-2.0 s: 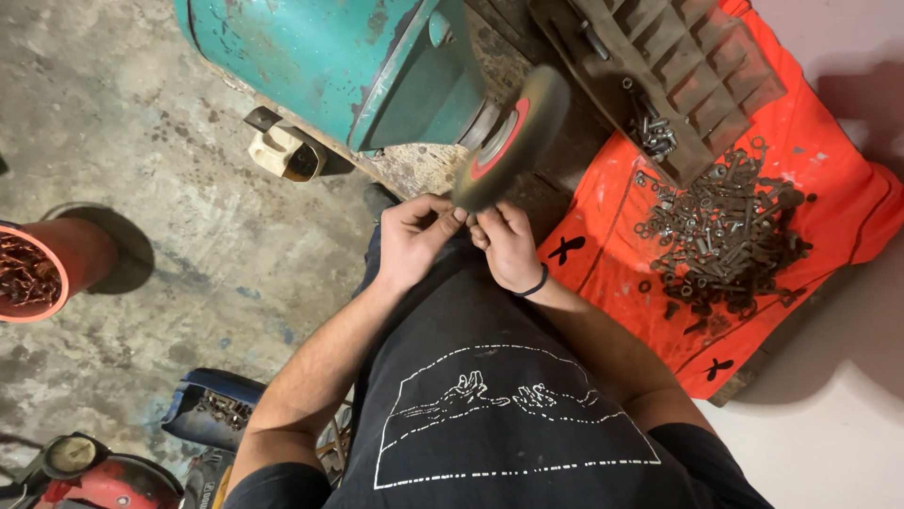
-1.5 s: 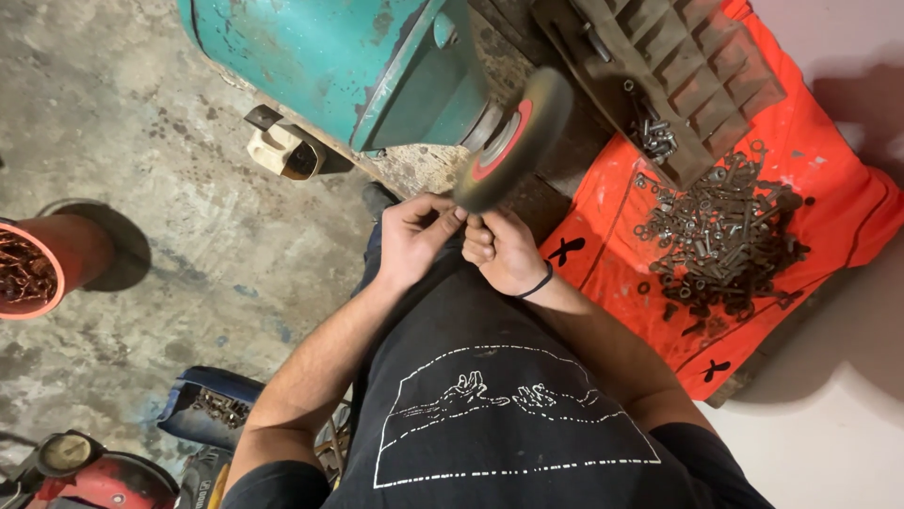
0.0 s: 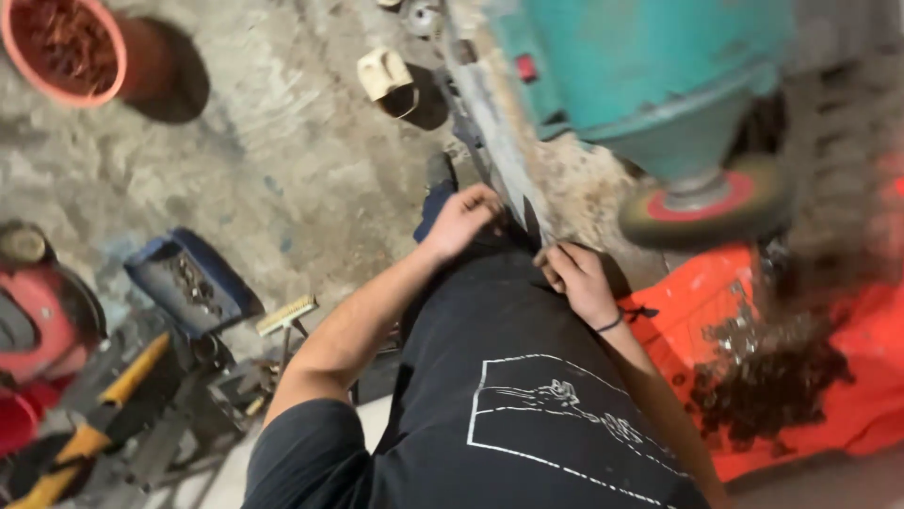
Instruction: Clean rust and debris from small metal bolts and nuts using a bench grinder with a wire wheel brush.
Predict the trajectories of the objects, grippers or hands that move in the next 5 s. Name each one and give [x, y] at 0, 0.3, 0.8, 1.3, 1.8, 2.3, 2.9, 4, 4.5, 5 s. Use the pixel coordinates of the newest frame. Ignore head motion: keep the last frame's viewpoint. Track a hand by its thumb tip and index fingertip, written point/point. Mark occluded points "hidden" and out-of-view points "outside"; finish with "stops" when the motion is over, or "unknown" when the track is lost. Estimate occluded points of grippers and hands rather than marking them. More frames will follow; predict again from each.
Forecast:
short thick rusty bolt: hidden hidden hidden hidden hidden hidden hidden [686, 319] [710, 398] [689, 389]
left hand: [492, 209]/[498, 208] [401, 168]/[404, 166] [401, 114]/[403, 116] [430, 198]/[423, 199] [476, 171]/[476, 163] [592, 347]/[589, 328] [617, 352]/[615, 331] [598, 332]/[600, 312] [710, 410]/[735, 406] [684, 379]/[697, 372]
right hand: [554, 250]/[542, 268] [556, 252]/[549, 262] [567, 260]/[559, 267] [537, 266]/[534, 281] [642, 293]/[639, 290] [684, 326]/[687, 325] [665, 318]/[679, 326] [684, 326]/[687, 321] [692, 393]/[700, 383] [680, 388]/[707, 390]

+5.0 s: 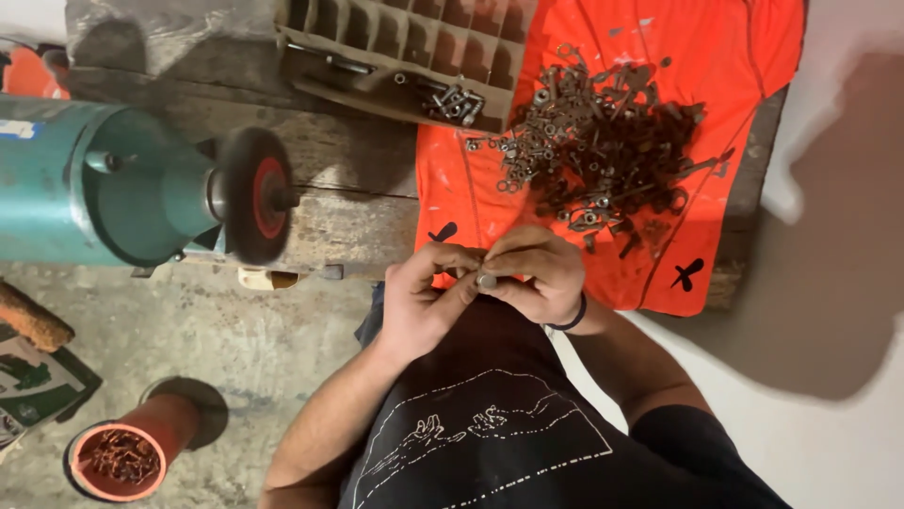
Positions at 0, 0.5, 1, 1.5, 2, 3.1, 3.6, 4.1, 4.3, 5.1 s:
short thick rusty bolt: [484, 279] [481, 268] [473, 244] [498, 218] [485, 218] [450, 294] [450, 275] [444, 283] [439, 294] hidden
left hand: [476, 275]/[469, 263] [465, 286]/[457, 275] [465, 266]/[464, 251] [426, 272]/[426, 262] [423, 270]/[425, 261] [383, 354]/[378, 345] [315, 268]/[313, 266] [397, 296]/[397, 288] [369, 297]/[371, 295] [425, 279]/[426, 269]
right hand: [482, 285]/[491, 265] [483, 271]/[491, 242] [471, 261]/[467, 229] [540, 198]/[493, 205] [534, 185]/[481, 193] [447, 307]/[441, 296] [444, 280]/[438, 270] [436, 293]/[432, 283] [430, 308]/[423, 295] [570, 147]/[577, 127]

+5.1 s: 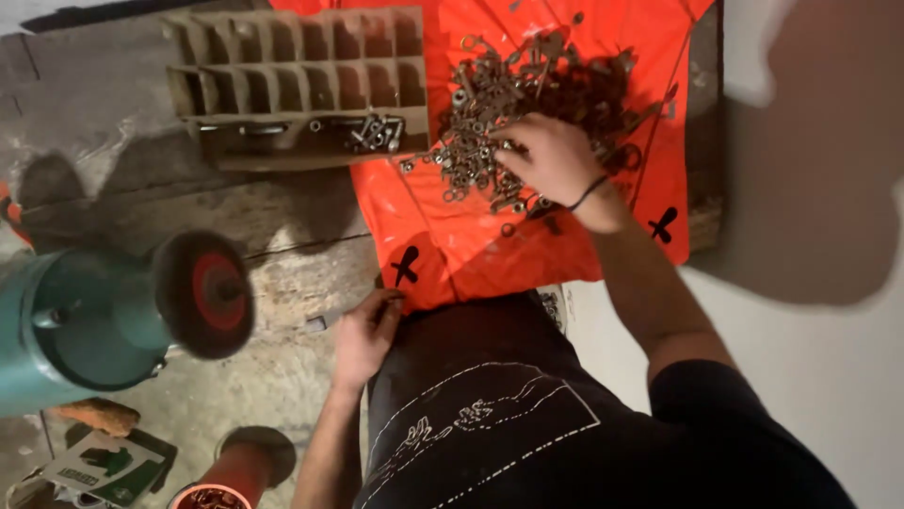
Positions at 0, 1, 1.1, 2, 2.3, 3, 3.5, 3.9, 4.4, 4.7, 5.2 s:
long flange-head bolt: hidden [445, 255] [415, 297] [288, 408] [304, 373] [313, 313] [297, 330] [297, 316] [311, 308] [282, 320] [300, 310]
left hand: [397, 303]/[396, 294] [422, 293]/[428, 261] [401, 324]/[404, 298] [277, 425]/[268, 414] [281, 401]/[272, 391] [287, 329]/[283, 321] [293, 348]/[283, 337] [280, 328]/[290, 317] [291, 321]/[302, 318] [276, 329]/[285, 323] [281, 324]/[290, 318]
right hand: [500, 152]/[502, 131] [432, 273]/[453, 238] [414, 300]/[421, 279] [305, 417]/[300, 381] [318, 374]/[330, 354] [337, 308]/[336, 325] [301, 328]/[299, 319] [301, 320]/[303, 315] [320, 310]/[315, 304] [283, 326]/[282, 317] [311, 313]/[315, 301]

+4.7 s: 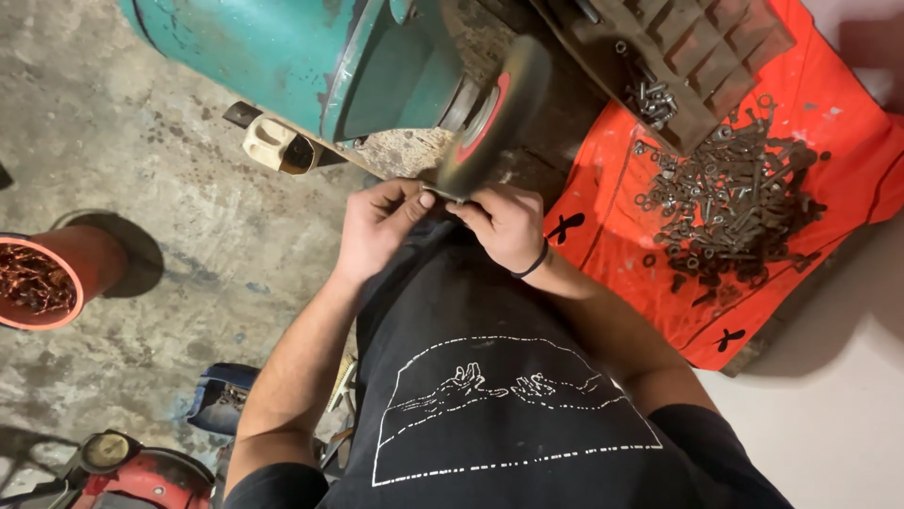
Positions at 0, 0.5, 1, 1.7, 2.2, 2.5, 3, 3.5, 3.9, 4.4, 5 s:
long flange-head bolt: [446, 195] [459, 197] [467, 201] [455, 198] [453, 197] [454, 198] [449, 202] [451, 203] [488, 271] [469, 218] [446, 190]
left hand: [429, 199]/[431, 197] [439, 198]/[443, 196] [446, 202]/[446, 200] [443, 202]/[442, 200] [432, 201]/[431, 198] [431, 199]/[431, 200] [430, 204]/[432, 201] [434, 209]/[432, 202] [477, 256]/[484, 266] [459, 228]/[473, 239] [444, 195]/[450, 212]
right hand: [452, 204]/[460, 194] [465, 206]/[470, 197] [473, 206]/[485, 190] [468, 201]/[483, 201] [459, 212]/[459, 210] [460, 214]/[460, 212] [459, 213]/[469, 198] [470, 205]/[480, 198] [496, 275]/[500, 257] [483, 232]/[469, 222] [457, 198]/[442, 189]

